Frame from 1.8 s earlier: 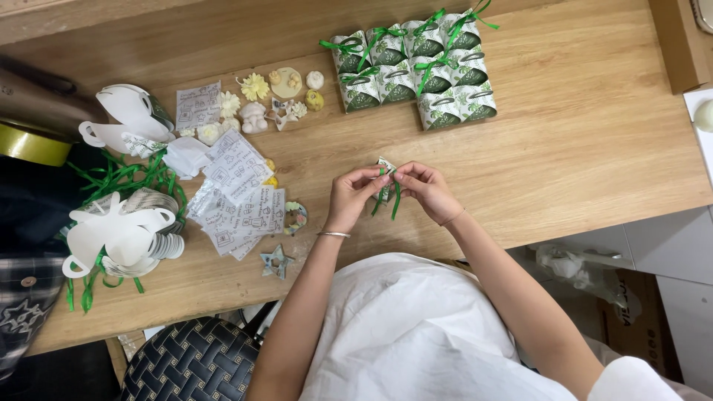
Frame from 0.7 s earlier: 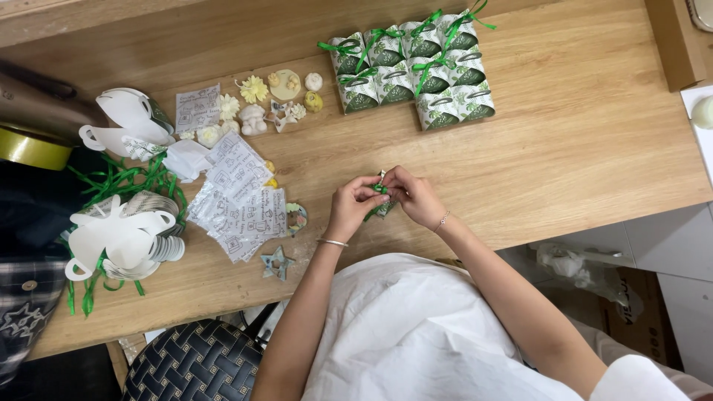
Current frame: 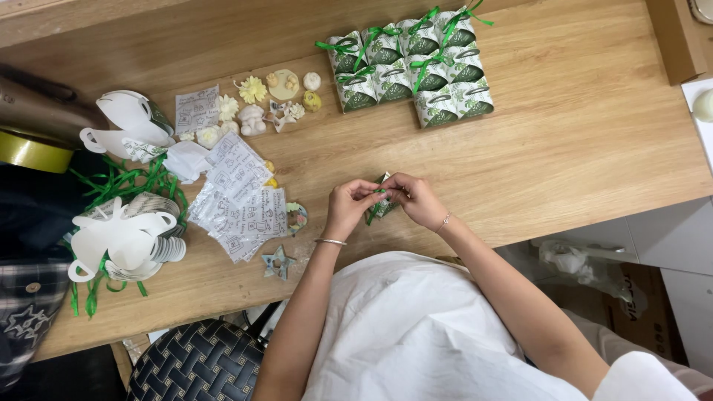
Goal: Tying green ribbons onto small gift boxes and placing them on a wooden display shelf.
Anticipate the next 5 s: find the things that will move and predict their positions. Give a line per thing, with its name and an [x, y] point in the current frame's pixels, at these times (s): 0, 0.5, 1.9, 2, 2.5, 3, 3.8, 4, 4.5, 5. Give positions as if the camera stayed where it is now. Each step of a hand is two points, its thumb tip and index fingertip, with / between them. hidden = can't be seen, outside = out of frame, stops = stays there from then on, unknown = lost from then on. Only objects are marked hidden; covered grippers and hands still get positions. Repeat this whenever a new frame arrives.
left hand: [382, 194]/[380, 188] [382, 192]/[374, 193] [380, 197]/[377, 186] [380, 197]/[380, 186] [380, 199]/[381, 191] [382, 204]/[379, 202] [379, 216]/[377, 217] [374, 218]/[371, 219] [366, 214]/[363, 216] [369, 214]/[361, 215]
right hand: [388, 192]/[383, 190] [386, 182]/[386, 185] [385, 187]/[385, 185] [390, 181]/[388, 182] [393, 194]/[391, 181] [394, 192]/[394, 183] [401, 192]/[401, 181] [401, 186]/[405, 180] [406, 186]/[413, 180] [409, 187]/[418, 180]

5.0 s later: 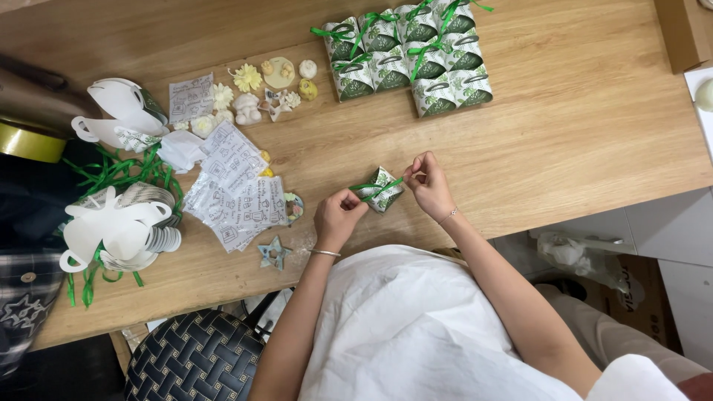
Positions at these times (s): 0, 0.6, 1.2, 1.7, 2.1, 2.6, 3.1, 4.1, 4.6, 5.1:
left hand: [365, 204]/[357, 206] [358, 237]/[355, 236] [374, 203]/[370, 200] [372, 200]/[370, 193] [367, 198]/[366, 194] [372, 178]/[362, 165] [382, 177]/[380, 181] [386, 186]/[381, 182] [385, 180]/[386, 184] [383, 183]/[381, 180]
right hand: [407, 177]/[416, 170] [401, 207]/[405, 208] [386, 198]/[395, 194] [390, 205]/[392, 187] [404, 186]/[404, 179] [406, 183]/[411, 167] [408, 182]/[407, 169] [391, 181]/[392, 170] [403, 174]/[404, 167] [399, 183]/[402, 172]

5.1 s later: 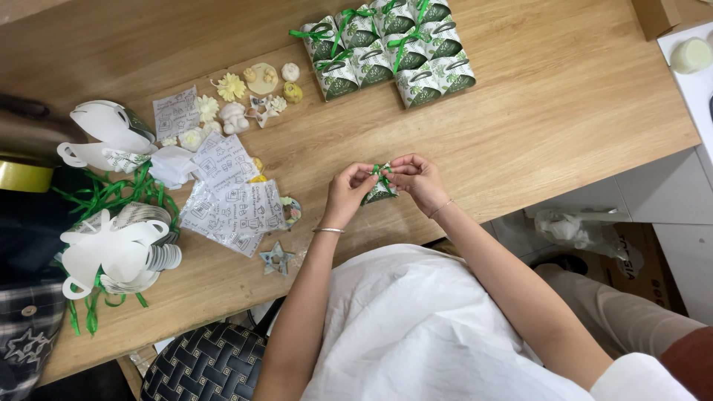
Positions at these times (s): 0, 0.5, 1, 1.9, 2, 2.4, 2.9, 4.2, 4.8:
green and white leaf-print gift box: [379, 185] [377, 186] [372, 187] [347, 225] [345, 253] [307, 382] outside outside outside
green satin ribbon: [380, 172] [380, 180] [374, 181] [336, 203] [323, 233] [268, 378] outside outside outside
left hand: [377, 177]/[375, 174] [353, 224]/[349, 211] [344, 255]/[342, 250] [305, 232]/[334, 201] [303, 262]/[329, 227] outside/[281, 395] outside outside outside
right hand: [394, 175]/[395, 164] [420, 179]/[418, 173] [380, 187]/[377, 172] [351, 220]/[338, 209] [344, 254]/[329, 241] [287, 326]/[267, 324] outside outside outside

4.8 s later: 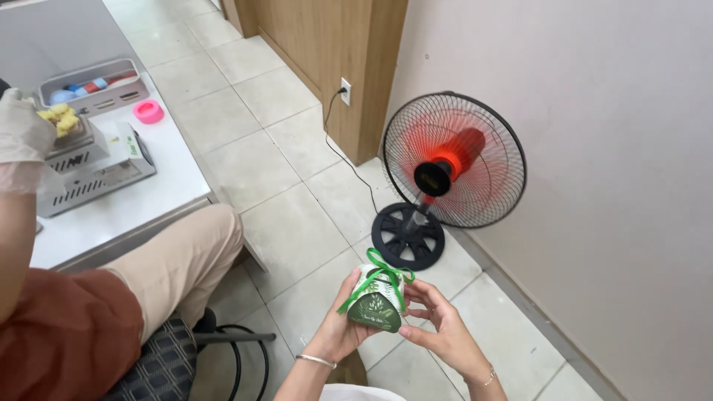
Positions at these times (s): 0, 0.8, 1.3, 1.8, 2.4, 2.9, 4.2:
green and white leaf-print gift box: [377, 299] [346, 89] [319, 51] outside outside outside outside
green satin ribbon: [384, 268] [347, 59] [313, 22] outside outside outside outside
left hand: [352, 269]/[395, 281] [344, 93]/[329, 84] [324, 55]/[301, 50] outside outside outside outside
right hand: [398, 329]/[403, 280] [365, 101]/[361, 84] [335, 59]/[328, 53] outside outside outside outside

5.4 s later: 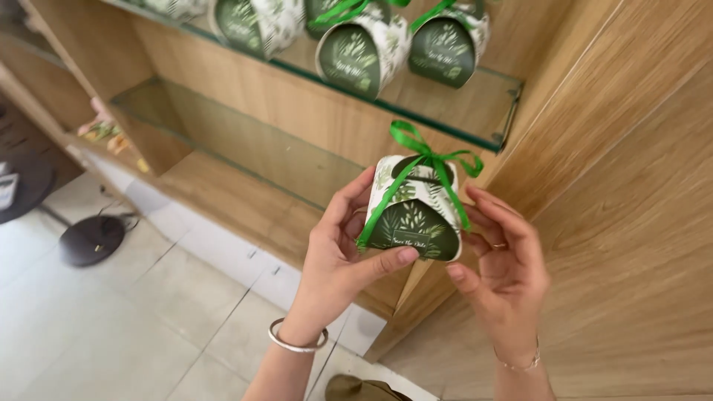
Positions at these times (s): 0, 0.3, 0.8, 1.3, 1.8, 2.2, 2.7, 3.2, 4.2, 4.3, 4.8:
green and white leaf-print gift box: [412, 212] [447, 134] [464, 113] [481, 99] [475, 90] [475, 90] [475, 90] [475, 90] hidden hidden hidden
green satin ribbon: [429, 156] [476, 65] [502, 60] [517, 41] [509, 32] [509, 32] [509, 32] [509, 32] hidden hidden hidden
left hand: [415, 259]/[381, 171] [438, 181]/[413, 104] [449, 158]/[426, 97] [461, 156]/[437, 119] [450, 151]/[440, 109] [449, 159]/[443, 101] [426, 181]/[427, 117] [410, 354]/[436, 327] outside outside outside
right hand: [453, 263]/[479, 202] [445, 205]/[507, 161] [432, 184]/[499, 145] [433, 187]/[481, 148] [423, 188]/[453, 140] [421, 191]/[444, 141] [399, 224]/[425, 176] [396, 389]/[442, 387] outside outside outside

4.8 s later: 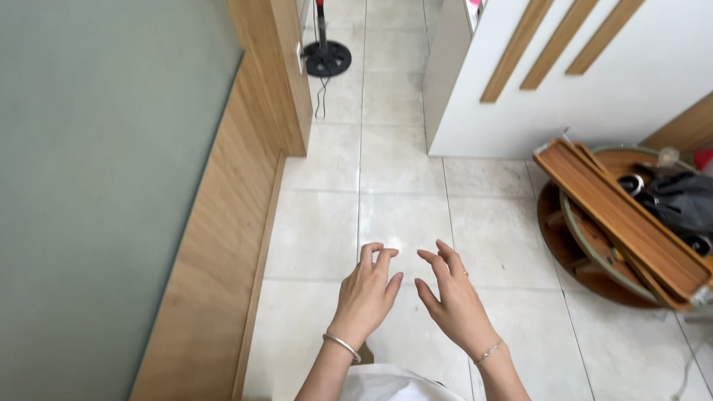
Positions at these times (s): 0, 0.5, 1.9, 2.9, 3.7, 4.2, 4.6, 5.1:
left hand: [399, 274]/[392, 253] [382, 121]/[377, 109] outside outside outside outside outside outside
right hand: [415, 281]/[419, 252] [403, 120]/[407, 105] outside outside outside outside outside outside

